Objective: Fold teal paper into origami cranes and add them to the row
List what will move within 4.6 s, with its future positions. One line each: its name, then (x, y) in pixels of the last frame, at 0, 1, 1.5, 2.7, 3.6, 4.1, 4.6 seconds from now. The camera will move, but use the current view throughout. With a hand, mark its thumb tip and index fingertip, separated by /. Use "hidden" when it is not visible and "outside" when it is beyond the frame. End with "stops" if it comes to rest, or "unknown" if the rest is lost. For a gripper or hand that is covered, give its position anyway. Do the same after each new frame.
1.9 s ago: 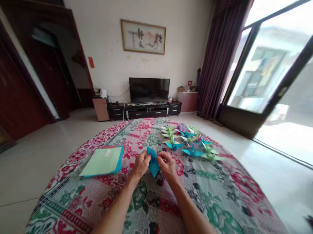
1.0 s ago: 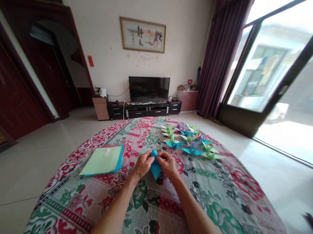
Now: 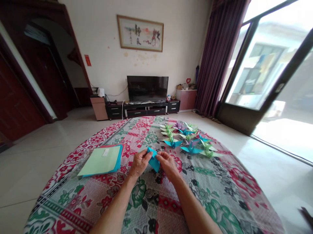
teal origami paper: (154, 160) (151, 152) (154, 153) (156, 156) (151, 156) (150, 157) (150, 154)
left hand: (152, 153)/(153, 157) (147, 149)/(150, 150) (150, 153)/(150, 152) (151, 154)/(151, 155) (148, 152)/(149, 151) (146, 151)/(147, 154) (148, 156)/(149, 155)
right hand: (156, 155)/(157, 155) (153, 157)/(156, 148) (156, 155)/(159, 149) (155, 157)/(157, 150) (151, 161)/(151, 157) (149, 161)/(151, 155) (150, 160)/(152, 153)

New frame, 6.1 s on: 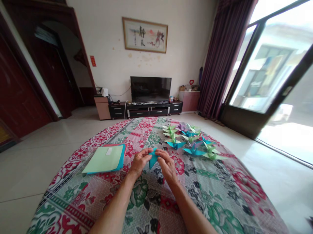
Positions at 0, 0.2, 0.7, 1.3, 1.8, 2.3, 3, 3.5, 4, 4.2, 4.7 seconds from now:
left hand: (152, 155)/(153, 151) (154, 157)/(153, 148) (149, 153)/(148, 147) (149, 151)/(149, 150) (151, 152)/(151, 155) (156, 157)/(157, 155) (155, 157)/(154, 160) (154, 157)/(156, 156) (154, 157)/(154, 157) (153, 155)/(153, 156) (154, 154)/(155, 153)
right hand: (159, 158)/(157, 153) (159, 154)/(160, 148) (157, 159)/(158, 152) (158, 157)/(155, 160) (155, 159)/(152, 162) (158, 156)/(155, 159) (157, 158)/(157, 152) (158, 159)/(158, 157) (158, 164)/(156, 163) (156, 162)/(155, 165) (155, 159)/(156, 155)

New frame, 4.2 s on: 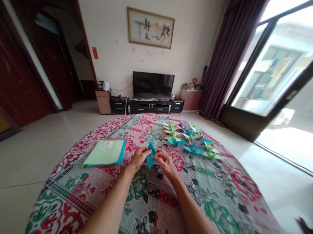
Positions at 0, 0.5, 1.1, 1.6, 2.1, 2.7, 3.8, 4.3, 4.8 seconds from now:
teal origami paper: (151, 155) (154, 156) (155, 155) (156, 156) (155, 152) (156, 152) (155, 154) (158, 156) (158, 156)
left hand: (153, 151)/(153, 152) (155, 150)/(155, 149) (155, 154)/(157, 146) (156, 155)/(155, 143) (155, 152)/(156, 147) (156, 154)/(157, 149) (156, 151)/(155, 153) (156, 155)/(157, 151) (151, 155)/(154, 154)
right hand: (157, 158)/(155, 160) (155, 155)/(157, 151) (162, 148)/(156, 150) (161, 149)/(160, 147) (157, 154)/(156, 149) (160, 153)/(158, 152) (157, 153)/(157, 157) (160, 153)/(159, 153) (163, 154)/(163, 155)

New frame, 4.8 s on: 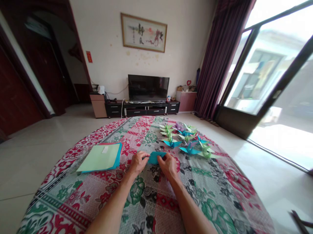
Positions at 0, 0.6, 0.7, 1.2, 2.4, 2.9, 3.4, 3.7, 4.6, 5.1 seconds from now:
left hand: (148, 157)/(151, 156) (149, 159)/(151, 159) (148, 159)/(151, 159) (141, 151)/(145, 149) (151, 164)/(154, 163) (151, 164)/(154, 163) (152, 161)/(152, 164) (152, 160)/(152, 164) (151, 160)/(151, 163) (151, 161)/(153, 161)
right hand: (160, 156)/(160, 157) (155, 161)/(152, 161) (156, 161)/(152, 161) (156, 162)/(152, 161) (159, 164)/(155, 162) (159, 164)/(155, 162) (158, 161)/(156, 162) (158, 160)/(157, 163) (159, 160)/(158, 163) (160, 160)/(159, 160)

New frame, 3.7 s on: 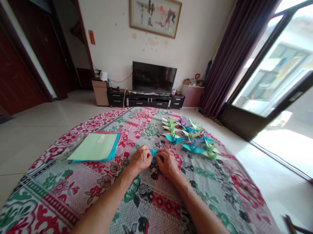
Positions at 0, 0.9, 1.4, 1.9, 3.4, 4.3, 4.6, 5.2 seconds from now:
left hand: (150, 155)/(150, 159) (149, 155)/(149, 158) (150, 155)/(152, 156) (149, 156)/(152, 157) (144, 146)/(146, 138) (154, 155)/(154, 156) (149, 152)/(151, 149) (151, 157)/(155, 159)
right hand: (158, 156)/(156, 159) (158, 156)/(157, 159) (159, 156)/(158, 156) (165, 154)/(160, 153) (161, 149)/(160, 148) (162, 148)/(161, 144) (163, 154)/(161, 151) (160, 158)/(154, 155)

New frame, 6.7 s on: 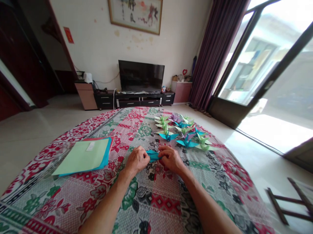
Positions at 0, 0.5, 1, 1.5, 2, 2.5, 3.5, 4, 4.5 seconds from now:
right hand: (165, 158)/(158, 158) (166, 159)/(157, 160) (166, 159)/(159, 162) (157, 159)/(149, 154) (152, 156)/(150, 156) (153, 156)/(150, 156) (153, 157)/(150, 156) (155, 157)/(149, 156) (157, 159)/(150, 156)

